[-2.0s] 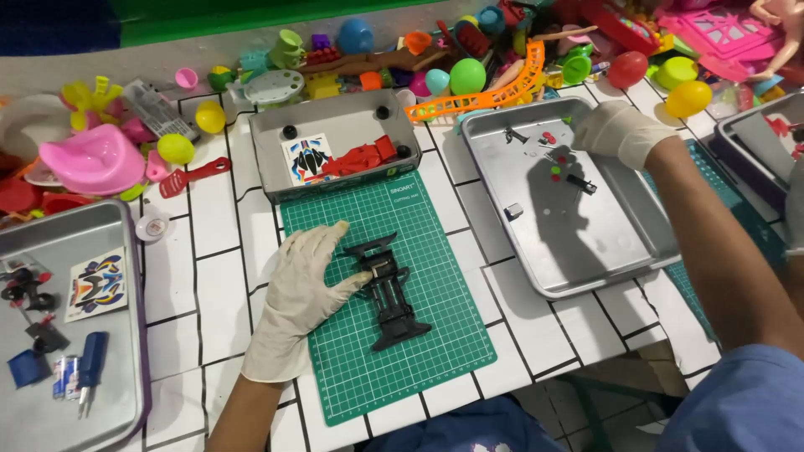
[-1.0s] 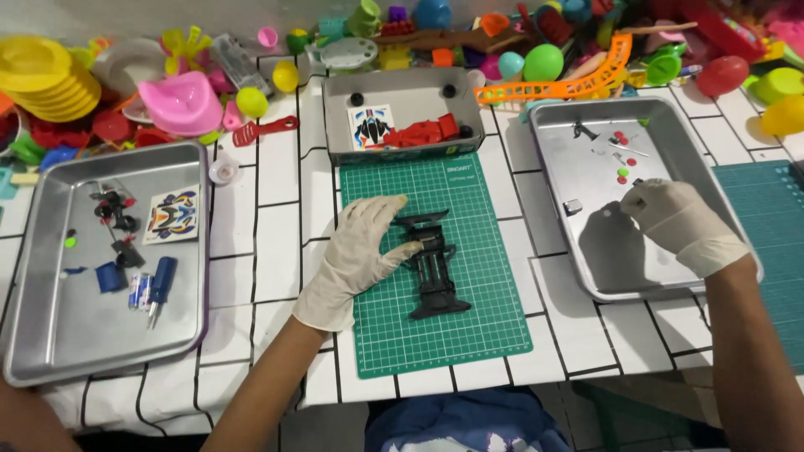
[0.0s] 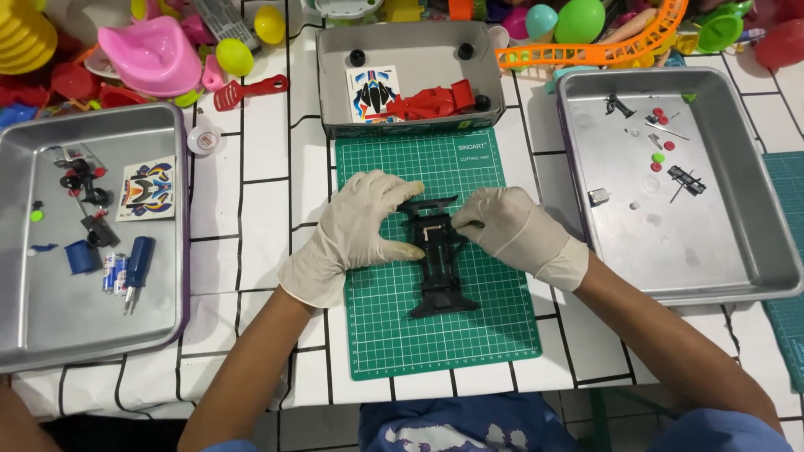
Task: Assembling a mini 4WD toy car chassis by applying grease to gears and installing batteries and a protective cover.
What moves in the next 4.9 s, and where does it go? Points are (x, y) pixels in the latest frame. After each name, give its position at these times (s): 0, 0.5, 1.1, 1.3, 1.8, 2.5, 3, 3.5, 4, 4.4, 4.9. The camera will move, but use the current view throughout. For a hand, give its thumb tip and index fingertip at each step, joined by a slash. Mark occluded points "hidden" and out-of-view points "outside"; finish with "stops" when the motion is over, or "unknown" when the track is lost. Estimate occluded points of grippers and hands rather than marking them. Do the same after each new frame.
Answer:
small black switch piece: (450, 226) (421, 220) hidden hidden hidden hidden hidden hidden hidden hidden hidden
left hand: (425, 261)/(421, 188) (424, 280)/(420, 194) stops
right hand: (458, 228)/(454, 223) (435, 227)/(430, 221) (438, 238)/(432, 230) (438, 243)/(428, 232) (444, 249)/(431, 230) (442, 249)/(428, 225) (447, 240)/(428, 219) (441, 250)/(415, 206) (457, 237)/(429, 200) (446, 245)/(427, 209) (447, 238)/(418, 205)

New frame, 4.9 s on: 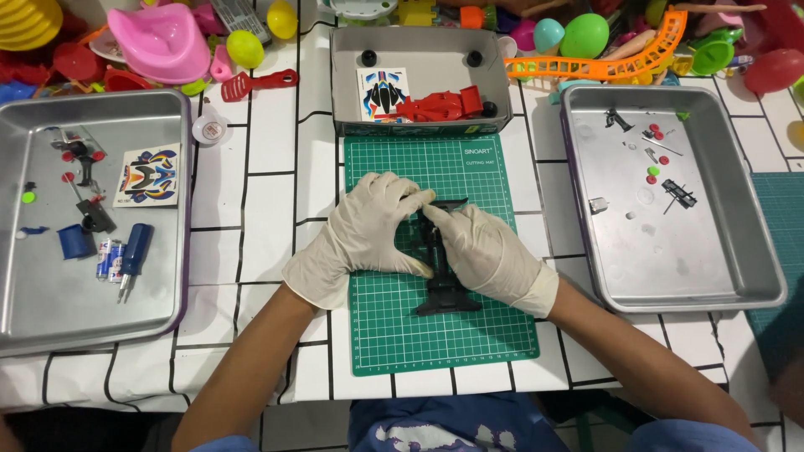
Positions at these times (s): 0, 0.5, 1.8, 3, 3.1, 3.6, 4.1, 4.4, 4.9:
right hand: (452, 237)/(427, 203) (454, 248)/(438, 206) (477, 218)/(455, 187) (450, 245)/(433, 210) (453, 243)/(437, 208) (462, 235)/(436, 214) stops

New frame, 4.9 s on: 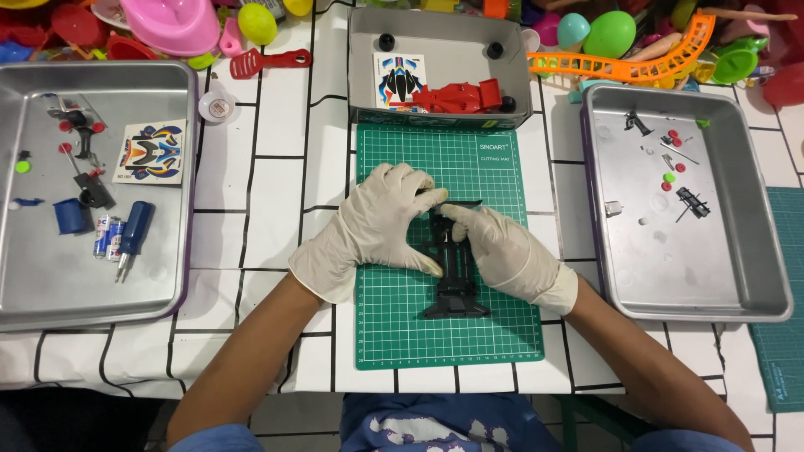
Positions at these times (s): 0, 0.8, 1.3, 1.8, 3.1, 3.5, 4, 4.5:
flat black plastic cover: (692, 203) (692, 203) (692, 203) (692, 203) hidden (692, 196) (690, 225) (689, 258)
thin metal axle rod: (683, 213) (683, 213) (683, 213) (683, 213) (683, 213) (683, 213) (683, 213) (694, 176)
left hand: (439, 283)/(443, 196) (439, 282)/(447, 196) (440, 282)/(446, 197) (439, 279)/(442, 194) (442, 262)/(454, 155) (435, 252)/(440, 144) (441, 249)/(449, 168) (439, 246)/(445, 173)
right hand: (470, 231)/(446, 211) (473, 236)/(446, 212) (483, 228)/(454, 206) (465, 249)/(467, 186) (671, 152)/(666, 140) (698, 205)/(703, 202) (718, 233)/(716, 236) (701, 188)/(692, 182)

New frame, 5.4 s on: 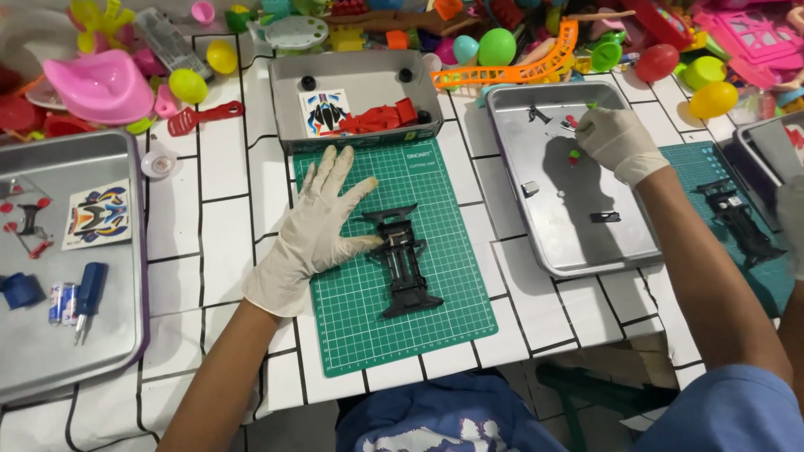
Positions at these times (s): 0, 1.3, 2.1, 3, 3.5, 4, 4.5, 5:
small silver electric motor: (529, 188) (529, 188) (537, 167) (392, 156) (400, 162) (404, 151) (392, 160) (390, 161)
left hand: (383, 248)/(376, 179) (384, 245)/(375, 178) (384, 246)/(377, 179) (393, 175)/(387, 163) (389, 170)/(389, 164) (380, 162)/(378, 151) (385, 176)/(382, 162) (385, 182)/(378, 164)
right hand: (577, 135)/(579, 126) (536, 190)/(530, 172) (539, 179)/(531, 158) (387, 168)/(390, 153) (385, 169)/(394, 165) (393, 145)/(402, 138) (387, 156)/(398, 144) (386, 158)/(395, 146)

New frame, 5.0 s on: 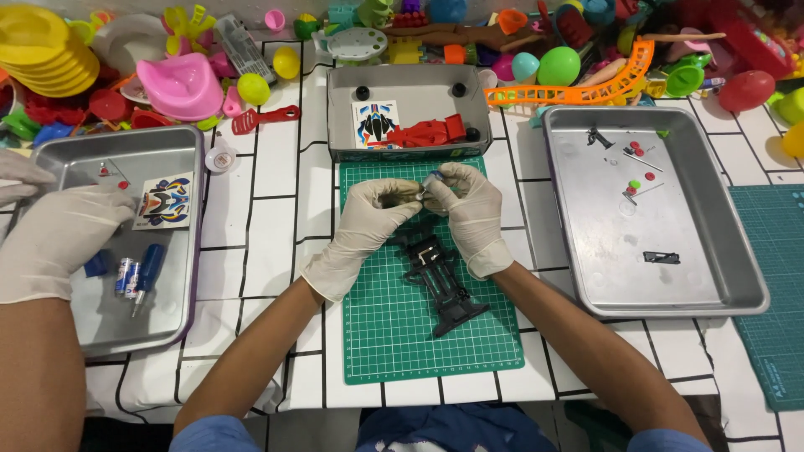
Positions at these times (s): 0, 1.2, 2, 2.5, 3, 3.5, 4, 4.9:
small silver electric motor: (432, 185) (427, 190) (427, 194) (428, 200) (421, 203) (453, 179) (449, 181) (434, 192)
left hand: (425, 204)/(421, 186) (428, 208)/(424, 178) (431, 215)/(429, 179) (431, 218)/(429, 179) (426, 217)/(424, 179) (401, 188)/(410, 178) (416, 197)/(416, 187) (429, 214)/(423, 193)
right hand: (429, 180)/(440, 168) (425, 192)/(421, 176) (423, 196)/(424, 177) (424, 198)/(428, 187) (414, 201)/(420, 188) (449, 174)/(453, 165) (447, 177)/(451, 165) (437, 193)/(443, 175)

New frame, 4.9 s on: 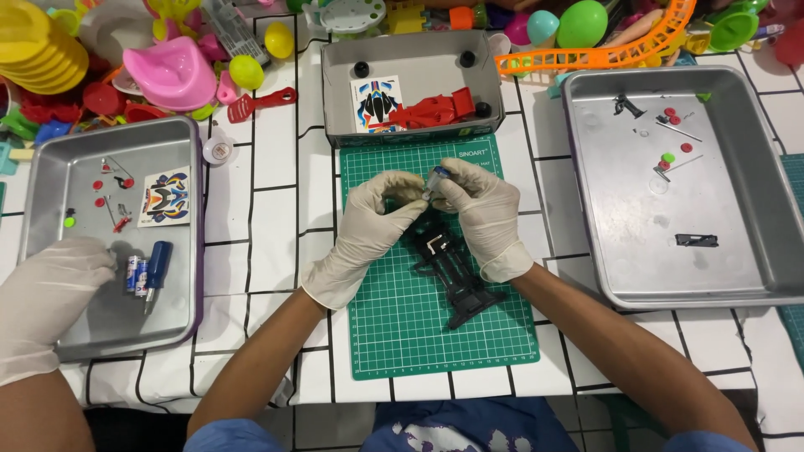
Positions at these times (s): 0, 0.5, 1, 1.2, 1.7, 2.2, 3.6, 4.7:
small silver electric motor: (437, 178) (439, 181) (434, 187) (435, 190) (437, 189) (431, 196) (437, 200) (438, 203)
tiny white pinion gear: (426, 196) (429, 199) (429, 207) (428, 210) (430, 210) (425, 214) (429, 219) (429, 220)
left hand: (432, 203)/(424, 180) (429, 194)/(420, 209) (434, 208)/(429, 203) (430, 211)/(430, 196) (433, 211)/(430, 179) (437, 216)/(434, 178) (436, 221)/(432, 190) (436, 224)/(434, 197)
right hand: (440, 179)/(446, 159) (437, 181)/(443, 160) (434, 183)/(439, 166) (440, 183)/(441, 166) (438, 186)/(438, 169) (427, 189)/(431, 173) (434, 194)/(440, 182) (436, 196)/(442, 181)

